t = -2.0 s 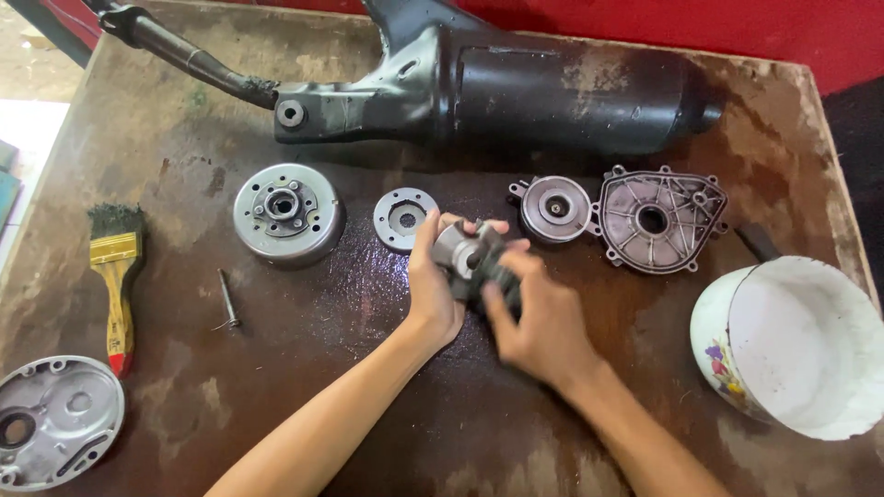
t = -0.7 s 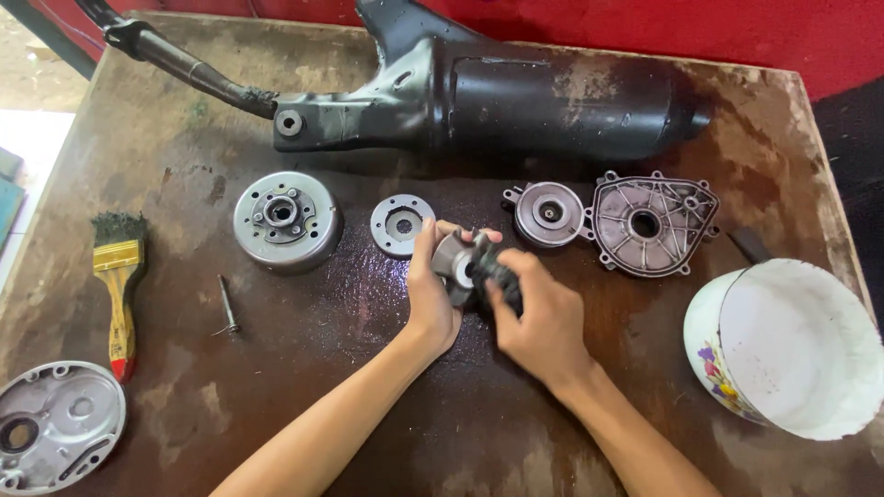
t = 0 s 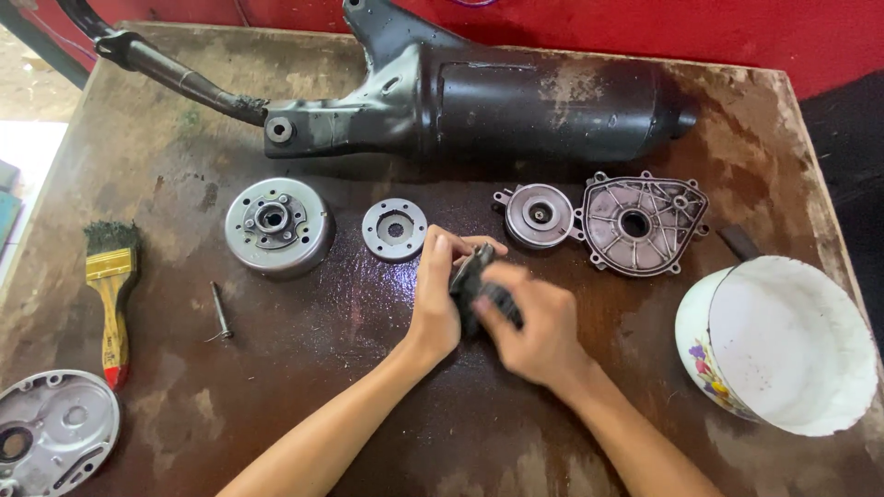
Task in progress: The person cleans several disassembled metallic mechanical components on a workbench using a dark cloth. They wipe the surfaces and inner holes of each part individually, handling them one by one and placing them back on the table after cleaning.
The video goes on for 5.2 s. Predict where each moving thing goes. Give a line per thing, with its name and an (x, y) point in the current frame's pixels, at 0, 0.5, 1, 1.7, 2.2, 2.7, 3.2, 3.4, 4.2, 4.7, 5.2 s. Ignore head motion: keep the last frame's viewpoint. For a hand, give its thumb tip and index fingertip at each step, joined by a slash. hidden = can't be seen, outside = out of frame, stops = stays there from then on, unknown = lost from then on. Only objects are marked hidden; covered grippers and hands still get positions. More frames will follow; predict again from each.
dark cloth: (490, 301) (484, 312) (489, 302) (495, 301) (501, 295) (500, 288) (493, 295) (492, 325) (510, 285) (502, 289) (486, 286)
notched metal ramp plate: (470, 271) (470, 272) (468, 276) (473, 279) (479, 277) (480, 269) (465, 266) (466, 256) (502, 255) (498, 260) (476, 255)
left hand: (439, 240)/(464, 256) (437, 239)/(463, 260) (430, 241)/(459, 264) (440, 242)/(470, 264) (450, 242)/(485, 262) (456, 242)/(476, 259) (450, 236)/(471, 227) (428, 225)/(446, 228) (480, 246)/(527, 241) (458, 245)/(523, 244) (434, 234)/(497, 231)
right hand: (479, 297)/(489, 270) (471, 305)/(479, 275) (481, 290)/(489, 264) (479, 299)/(491, 277) (484, 301)/(494, 279) (482, 292)/(499, 266) (479, 296)/(495, 269) (481, 321)/(500, 294) (495, 279)/(511, 259) (491, 289)/(506, 263) (482, 297)/(489, 268)

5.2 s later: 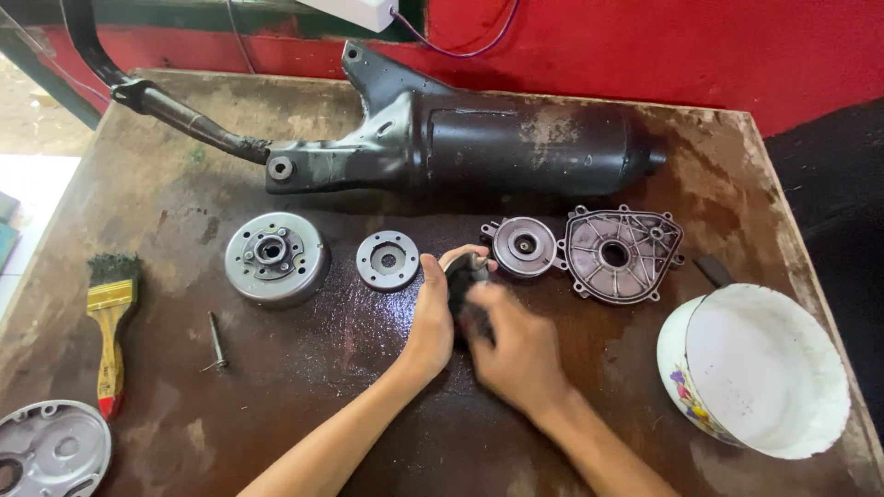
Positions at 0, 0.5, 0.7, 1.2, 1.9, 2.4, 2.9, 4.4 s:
dark cloth: (474, 309) (481, 299) (487, 288) (468, 296) (458, 324) (464, 294) (492, 294) (474, 305)
right hand: (469, 319)/(476, 292) (476, 309)/(481, 287) (475, 302)/(482, 282) (464, 319)/(475, 277) (465, 321)/(472, 301) (472, 310)/(473, 293) (468, 298)/(476, 284) (466, 311)/(474, 287)

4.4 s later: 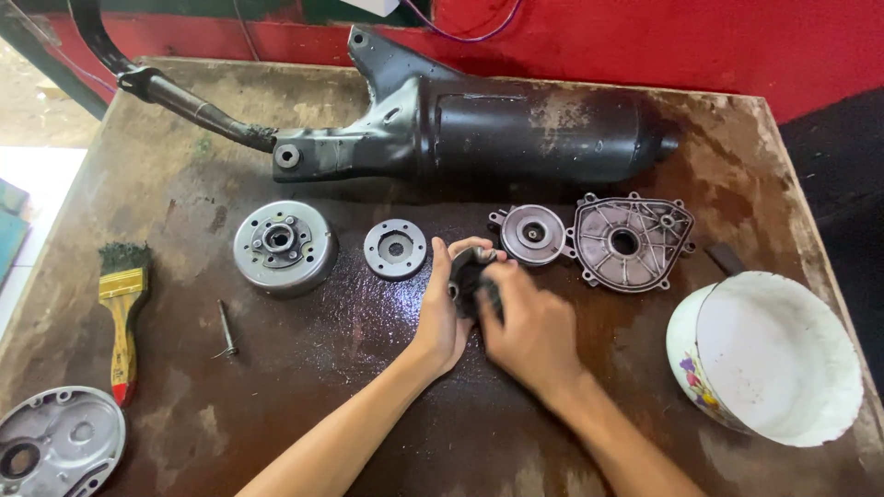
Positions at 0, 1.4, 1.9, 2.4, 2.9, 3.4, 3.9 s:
dark cloth: (482, 294) (473, 308) (494, 320) (286, 355) (292, 345) (401, 335) (504, 295)
notched metal ramp plate: (470, 277) (476, 278) (468, 278) (232, 335) (215, 359) stops
round aluminium cover plate: (55, 443) (55, 443) (55, 443) (55, 443) (55, 443) (289, 349) (475, 286)
left hand: (433, 244)/(485, 249) (428, 249)/(484, 254) (474, 262)/(487, 258) (250, 303)/(239, 307) (133, 381)/(55, 345) (277, 307)/(280, 282) (445, 227)/(511, 222)
right hand: (475, 301)/(482, 276) (469, 310)/(479, 284) (483, 313)/(487, 285) (285, 360)/(282, 337) (283, 348)/(284, 325) (371, 353)/(358, 317) (504, 283)/(516, 259)

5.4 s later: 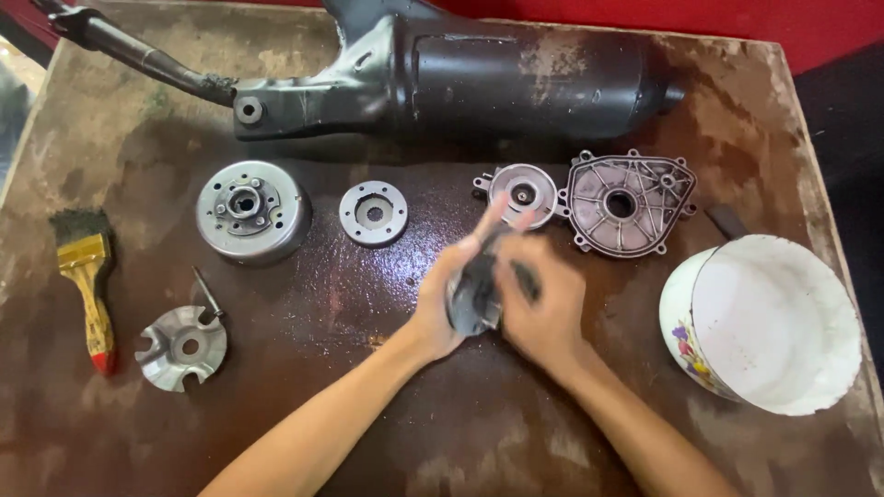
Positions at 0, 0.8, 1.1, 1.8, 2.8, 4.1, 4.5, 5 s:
dark cloth: (508, 276) (491, 287) (502, 276) (480, 334) (512, 267) (509, 271) (488, 307) (508, 283)
round aluminium cover plate: (477, 286) (462, 270) (476, 283) (475, 289) (473, 287) (482, 289) (478, 291) (479, 296)
left hand: (476, 250)/(514, 198) (445, 243)/(477, 181) (468, 256)/(501, 195) (467, 260)/(504, 202) stops
right hand: (477, 292)/(486, 283) (470, 300)/(479, 286) (485, 289)/(492, 276) (486, 314)/(489, 291) (513, 262)/(522, 244) (483, 294)/(501, 263) (486, 286)/(499, 262) (497, 266)/(513, 248)

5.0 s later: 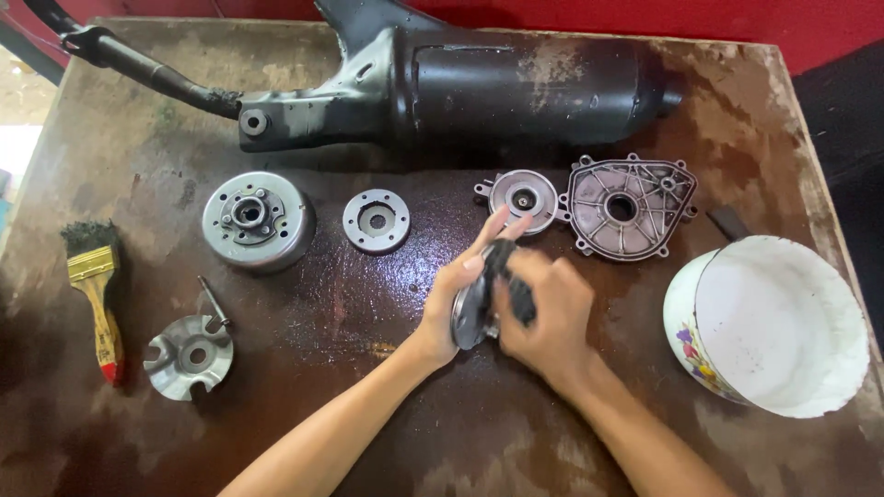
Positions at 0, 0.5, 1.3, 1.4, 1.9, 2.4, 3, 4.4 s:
dark cloth: (510, 283) (515, 258) (509, 275) (489, 309) (505, 284) (496, 294) (516, 273) (504, 281)
round aluminium cover plate: (479, 295) (479, 283) (480, 284) (478, 289) (487, 288) (485, 275) (454, 269) (452, 262)
left hand: (470, 256)/(501, 206) (467, 251)/(493, 202) (462, 239)/(498, 202) (460, 240)/(497, 201) (458, 232)/(511, 206) (467, 251)/(505, 200) (411, 230)/(450, 175) (413, 227)/(435, 165)
right hand: (499, 267)/(514, 248) (503, 257)/(516, 239) (486, 285)/(496, 271) (486, 288)/(498, 271) (489, 281)/(503, 259) (481, 293)/(492, 274) (506, 273)/(513, 252) (500, 266)/(514, 254)

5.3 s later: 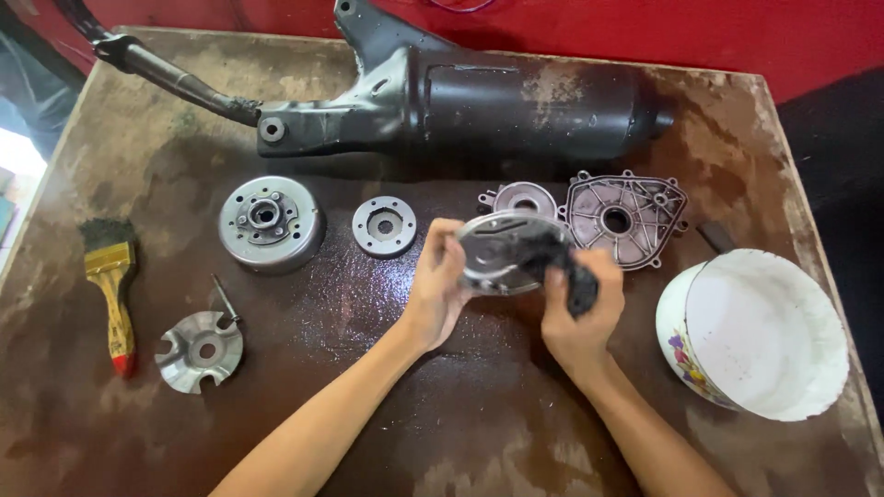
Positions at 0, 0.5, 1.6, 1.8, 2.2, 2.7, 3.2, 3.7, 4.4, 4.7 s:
dark cloth: (564, 272) (506, 271) (514, 271) (480, 302) (510, 264) (507, 264) (501, 266) (487, 290) (492, 299) (483, 304)
round aluminium cover plate: (508, 254) (516, 262) (492, 282) (490, 278) (487, 278) (474, 267) (463, 270) (478, 279) (489, 286) (477, 288)
left hand: (443, 230)/(465, 232) (471, 237)/(501, 197) (481, 259)/(510, 214) (468, 246)/(500, 203) (468, 246)/(495, 204) (452, 247)/(482, 196) (433, 243)/(467, 191) (452, 251)/(491, 205) (466, 251)/(498, 209) (459, 254)/(493, 211)
right hand: (546, 277)/(572, 264) (493, 281)/(502, 267) (497, 288)/(501, 267) (477, 306)/(483, 280) (508, 262)/(518, 240) (496, 278)/(503, 264) (484, 287)/(491, 272) (480, 305)/(482, 287) (490, 284)/(504, 268) (491, 286)/(502, 272)

